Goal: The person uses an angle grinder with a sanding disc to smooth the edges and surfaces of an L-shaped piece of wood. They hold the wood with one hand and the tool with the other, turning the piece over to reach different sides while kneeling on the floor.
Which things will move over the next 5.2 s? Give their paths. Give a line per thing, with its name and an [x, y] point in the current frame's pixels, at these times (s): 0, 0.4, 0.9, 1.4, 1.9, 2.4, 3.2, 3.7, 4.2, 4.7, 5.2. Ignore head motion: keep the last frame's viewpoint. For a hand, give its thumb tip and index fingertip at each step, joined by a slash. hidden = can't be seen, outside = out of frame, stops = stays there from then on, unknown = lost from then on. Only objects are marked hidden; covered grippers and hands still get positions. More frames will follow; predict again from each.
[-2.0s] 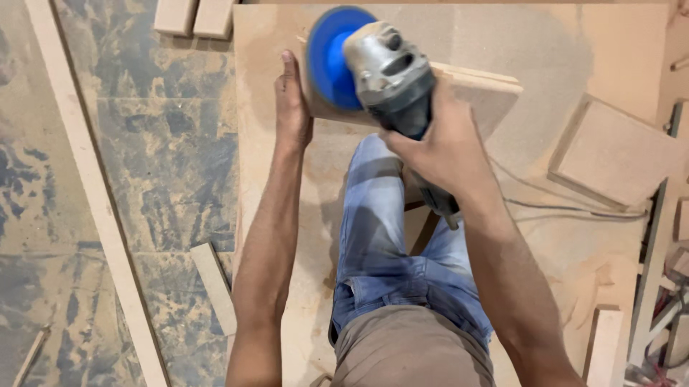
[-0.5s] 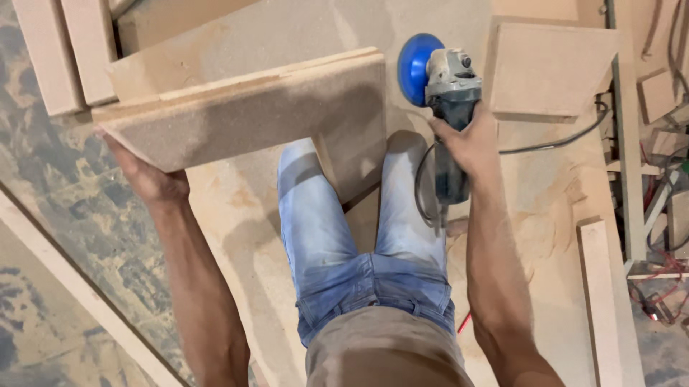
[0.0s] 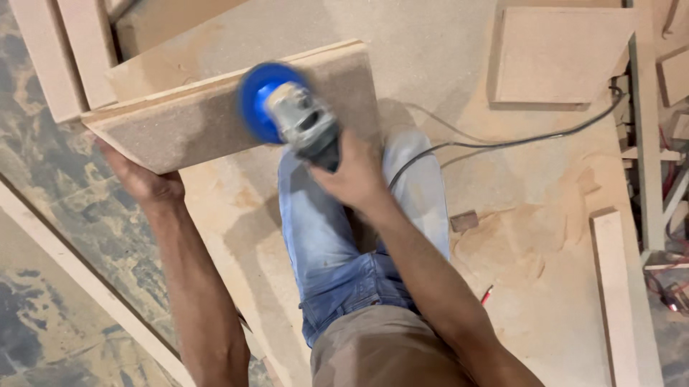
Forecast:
angle grinder with blue sanding disc: [312, 138] [449, 115] [516, 135] [415, 146] [283, 167] [435, 134] [288, 155] [465, 108] [326, 154] [216, 174] [468, 115]
L-shaped wooden piece: [231, 120] [266, 112] [280, 117] [268, 118] [304, 108] [266, 126] [280, 102] [264, 120] [245, 132] [293, 113] [276, 125]
left hand: [93, 142]/[106, 105] [91, 136]/[105, 94] [105, 149]/[119, 105] [107, 142]/[126, 104] [101, 144]/[122, 107] [97, 148]/[112, 113] [85, 153]/[106, 117] [96, 156]/[112, 118] [118, 158]/[138, 125] [122, 150]/[157, 122] [100, 164]/[116, 124]
right hand: [309, 161]/[330, 119] [434, 118]/[442, 109] [537, 127]/[510, 123] [410, 146]/[407, 135] [281, 203]/[298, 150] [416, 154]/[443, 121] [305, 187]/[319, 140] [444, 128]/[466, 108] [323, 194]/[339, 144] [234, 209]/[236, 153] [445, 137]/[465, 100]

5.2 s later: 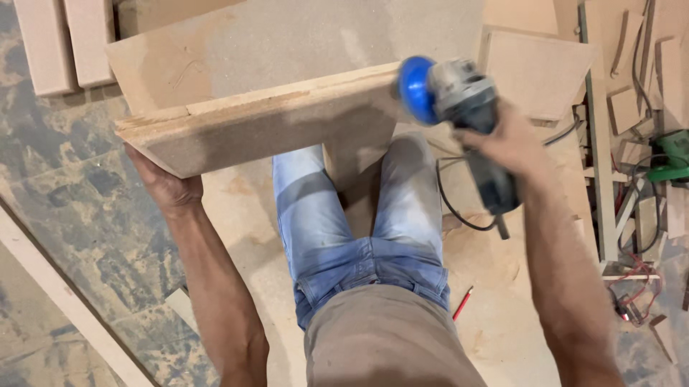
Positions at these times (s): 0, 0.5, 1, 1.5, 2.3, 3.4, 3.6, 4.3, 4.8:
angle grinder with blue sanding disc: [474, 116] [346, 152] [486, 124] [477, 112] [529, 201] [539, 187] [539, 176] [550, 134] [394, 93]
L-shaped wooden piece: [291, 120] [257, 133] [287, 125] [290, 131] [299, 101] [314, 118] [308, 96] [270, 88] [280, 108]
left hand: [122, 145]/[139, 109] [120, 153]/[125, 122] [125, 161]/[130, 124] [160, 165]/[138, 139] [266, 100]/[216, 87] [315, 109]/[276, 101] [291, 95]/[257, 97] [244, 99]/[218, 108] [211, 109]/[230, 137]
right hand: [453, 135]/[470, 104] [345, 182]/[363, 138] [466, 140]/[484, 121] [463, 130]/[475, 99] [522, 197]/[521, 193] [529, 187]/[527, 180] [531, 178]/[529, 169] [551, 147]/[539, 125] [389, 83]/[388, 83]

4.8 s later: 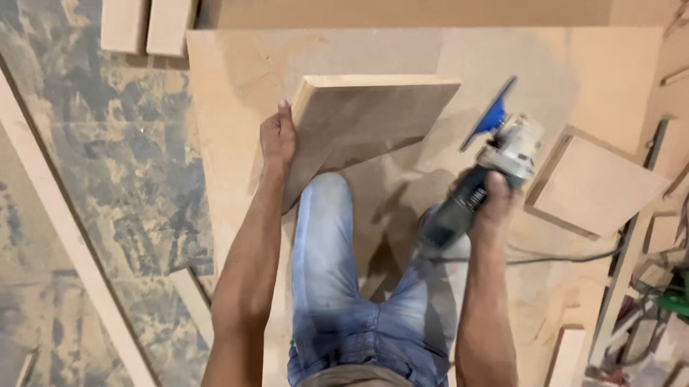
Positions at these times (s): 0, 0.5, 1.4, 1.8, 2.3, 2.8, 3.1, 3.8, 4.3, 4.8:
angle grinder with blue sanding disc: [487, 177] [392, 126] [354, 128] [351, 123] [450, 104] [453, 102] [362, 113] [397, 113] [485, 101] [397, 121]
L-shaped wooden piece: [350, 120] [333, 129] [310, 132] [347, 102] [323, 121] [321, 126] [307, 128] [322, 126] [323, 127] [329, 129]
left hand: [282, 99]/[288, 130] [275, 105]/[282, 134] [262, 117]/[276, 137] [256, 116]/[271, 139] [251, 118]/[261, 145] [251, 124]/[262, 148] [258, 123]/[268, 149] [256, 125]/[267, 152] [250, 126]/[260, 151] [262, 120]/[274, 148]
right hand: [489, 171]/[482, 161] [381, 154]/[400, 124] [346, 155]/[362, 119] [345, 148]/[364, 115] [436, 123]/[448, 103] [435, 122]/[452, 99] [356, 141]/[374, 110] [388, 136]/[399, 111] [467, 115]/[477, 104] [386, 146]/[402, 116]

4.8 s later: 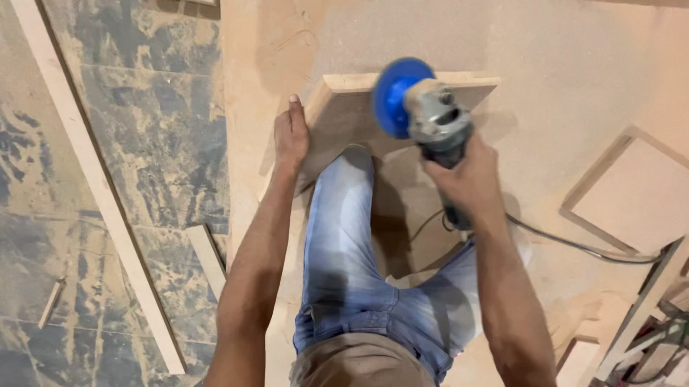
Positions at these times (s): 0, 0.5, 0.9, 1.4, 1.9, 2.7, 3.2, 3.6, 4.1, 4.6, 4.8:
angle grinder with blue sanding disc: [441, 131] [394, 128] [496, 125] [526, 127] [401, 131] [523, 121] [466, 132] [549, 126] [421, 134] [436, 132] [466, 125]
L-shaped wooden piece: [364, 116] [377, 111] [357, 120] [364, 117] [368, 118] [352, 122] [357, 116] [355, 124] [347, 120] [357, 123] [362, 121]
left hand: [294, 98]/[303, 127] [291, 100]/[302, 125] [287, 106]/[294, 129] [286, 111]/[292, 116] [296, 112]/[307, 119] [281, 119]/[293, 134] [279, 117]/[296, 128] [277, 126]/[293, 129] [288, 122]/[301, 130] [292, 120]/[303, 125] [292, 121]/[302, 123]
right hand: [424, 158]/[448, 126] [388, 157]/[413, 121] [475, 146]/[497, 122] [501, 143]/[521, 129] [390, 161]/[414, 121] [504, 137]/[519, 118] [457, 156]/[472, 128] [525, 131]/[544, 122] [408, 160]/[430, 126] [424, 158]/[443, 124] [447, 147]/[467, 119]

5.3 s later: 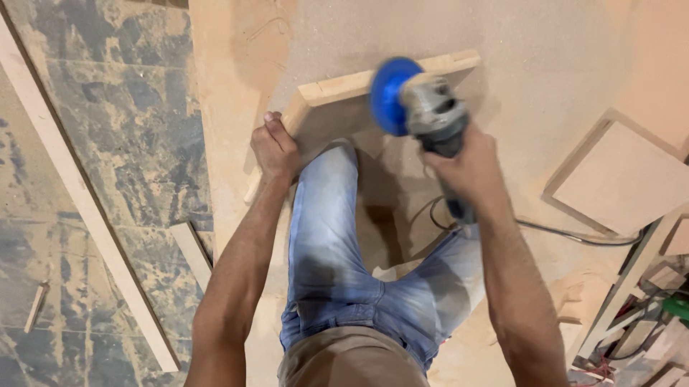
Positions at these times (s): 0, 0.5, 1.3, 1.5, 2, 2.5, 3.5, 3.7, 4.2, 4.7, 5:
angle grinder with blue sanding disc: [439, 127] [404, 132] [536, 111] [562, 106] [415, 136] [459, 121] [410, 135] [400, 134] [548, 104] [498, 108] [430, 122]
L-shaped wooden piece: [344, 112] [342, 115] [356, 121] [359, 116] [344, 121] stops
left hand: [273, 116]/[288, 122] [278, 117]/[291, 119] [278, 123]/[293, 126] [279, 125]/[290, 122] [277, 126]/[292, 125] [271, 127]/[287, 128] [279, 127]/[295, 129] [278, 129]/[293, 127] [271, 135]/[288, 140] [279, 130]/[296, 132] [284, 130]/[300, 135]
right hand: [426, 152]/[445, 123] [394, 166]/[411, 126] [518, 131]/[526, 117] [540, 119]/[550, 109] [410, 172]/[417, 124] [454, 154]/[468, 116] [408, 173]/[414, 121] [399, 170]/[405, 115] [529, 123]/[539, 108] [480, 135]/[499, 107] [429, 162]/[439, 112]

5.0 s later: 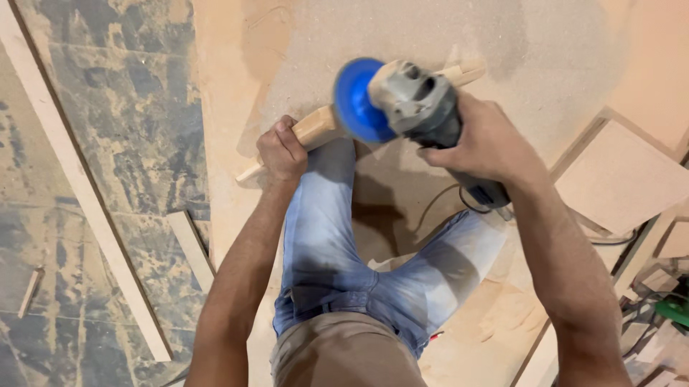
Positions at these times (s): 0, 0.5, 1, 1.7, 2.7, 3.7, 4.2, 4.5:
angle grinder with blue sanding disc: [428, 116] [469, 107] [561, 110] [385, 103] [535, 104] [399, 107] [529, 105] [428, 102]
L-shaped wooden piece: [344, 118] [344, 120] [351, 113] [336, 101] [345, 97] [335, 91] [345, 90] [350, 87]
left hand: [282, 123]/[298, 130] [278, 125]/[294, 133] [262, 116]/[275, 115] [266, 86]/[287, 112] [259, 89]/[278, 114] [264, 81]/[282, 110] [254, 84]/[272, 114] [269, 76]/[288, 107]
right hand: [426, 156]/[437, 106] [462, 137]/[474, 91] [543, 121]/[551, 107] [371, 132]/[393, 98] [513, 107]/[533, 98] [385, 137]/[409, 99] [502, 115]/[525, 103] [404, 120]/[431, 100]

